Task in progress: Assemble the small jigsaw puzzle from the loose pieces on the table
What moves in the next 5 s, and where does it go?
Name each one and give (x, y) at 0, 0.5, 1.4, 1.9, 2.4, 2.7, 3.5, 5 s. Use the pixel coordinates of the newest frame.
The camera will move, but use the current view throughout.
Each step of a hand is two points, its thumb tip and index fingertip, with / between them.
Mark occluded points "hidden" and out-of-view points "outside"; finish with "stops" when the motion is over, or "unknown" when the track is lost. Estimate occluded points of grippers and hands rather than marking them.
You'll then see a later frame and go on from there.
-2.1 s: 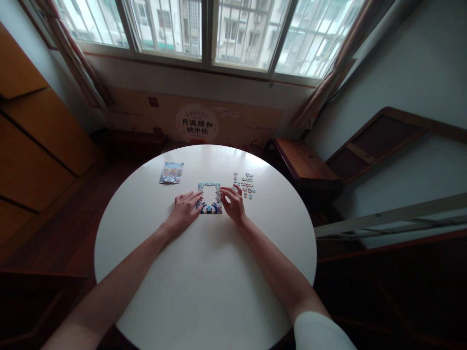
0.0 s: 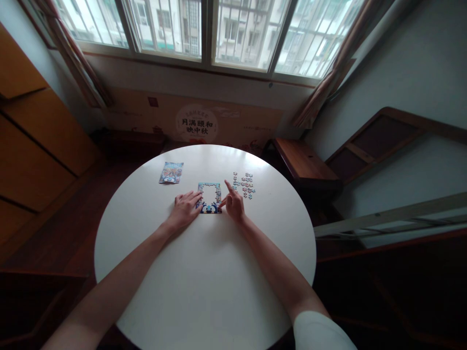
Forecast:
right hand: (228, 195)/(225, 180) (228, 198)/(231, 179) (229, 196)/(234, 177) (259, 188)/(274, 175) unknown

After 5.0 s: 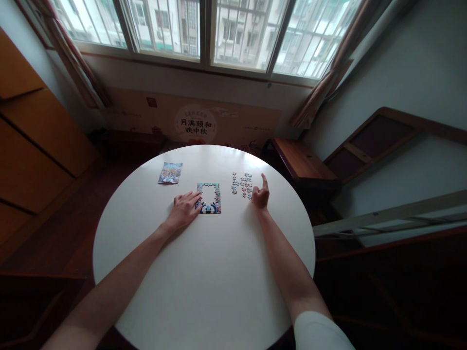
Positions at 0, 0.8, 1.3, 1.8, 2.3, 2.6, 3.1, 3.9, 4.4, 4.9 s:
small jigsaw piece: (248, 180) (248, 180) (248, 180) (247, 178) (247, 179) (247, 179) (241, 174) (209, 202) stops
right hand: (257, 190)/(263, 175) (258, 188)/(261, 176) (251, 180)/(251, 177) (246, 180)/(248, 178) (245, 181)/(247, 180) (245, 181)/(248, 180) (239, 177)/(241, 176) (210, 205)/(208, 203) stops

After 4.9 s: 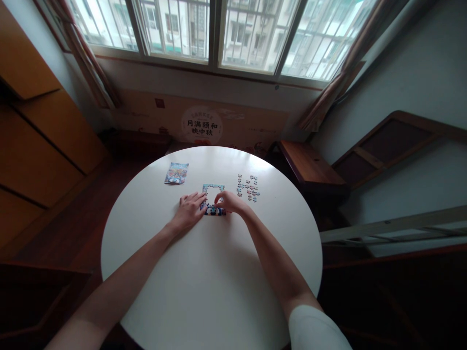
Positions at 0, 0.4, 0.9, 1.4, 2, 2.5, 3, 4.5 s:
right hand: (216, 207)/(214, 205) (216, 207)/(214, 206) (216, 207)/(214, 206) (215, 206)/(214, 205) (214, 205)/(212, 205) (218, 202)/(217, 203) (215, 204)/(214, 204) (272, 188)/(289, 180)

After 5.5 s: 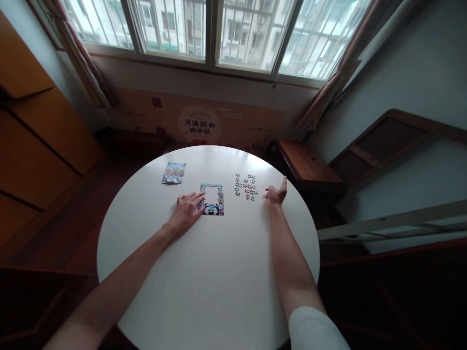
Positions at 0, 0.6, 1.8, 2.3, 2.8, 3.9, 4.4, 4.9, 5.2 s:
right hand: (270, 188)/(284, 179) (271, 188)/(287, 180) (269, 187)/(277, 177) (267, 188)/(283, 178) (267, 187)/(281, 178) (269, 189)/(282, 178) (270, 188)/(288, 181) (263, 187)/(266, 175) (256, 188)/(255, 176)

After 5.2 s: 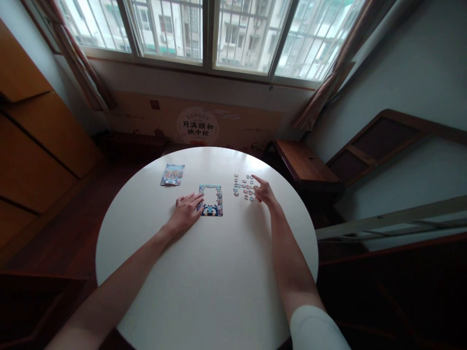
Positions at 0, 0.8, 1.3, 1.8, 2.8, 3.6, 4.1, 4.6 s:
small jigsaw piece: (236, 194) (236, 194) (236, 194) (236, 195) (237, 196) (237, 195) (237, 196) (211, 200)
right hand: (255, 189)/(253, 176) (260, 189)/(270, 174) (243, 185)/(245, 180) (237, 196)/(239, 193) (236, 197)/(238, 197) (236, 196)/(238, 197) (236, 196)/(239, 196) (213, 201)/(214, 200)

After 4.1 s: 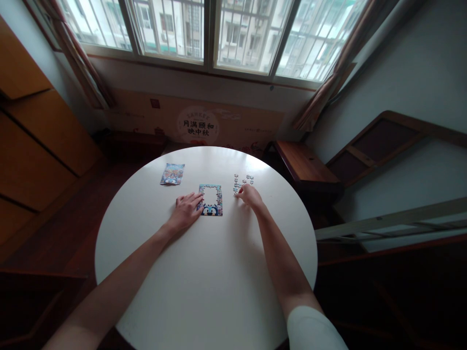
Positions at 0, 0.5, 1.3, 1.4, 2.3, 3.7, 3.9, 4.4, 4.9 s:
small jigsaw piece: (236, 195) (211, 200) (210, 203) stops
right hand: (236, 196)/(238, 196) (213, 201)/(213, 200) (212, 204)/(212, 202) (211, 204)/(212, 202) (214, 202)/(211, 203) (241, 186)/(240, 175) (253, 185)/(258, 169) (262, 188)/(271, 179) (262, 188)/(273, 179)

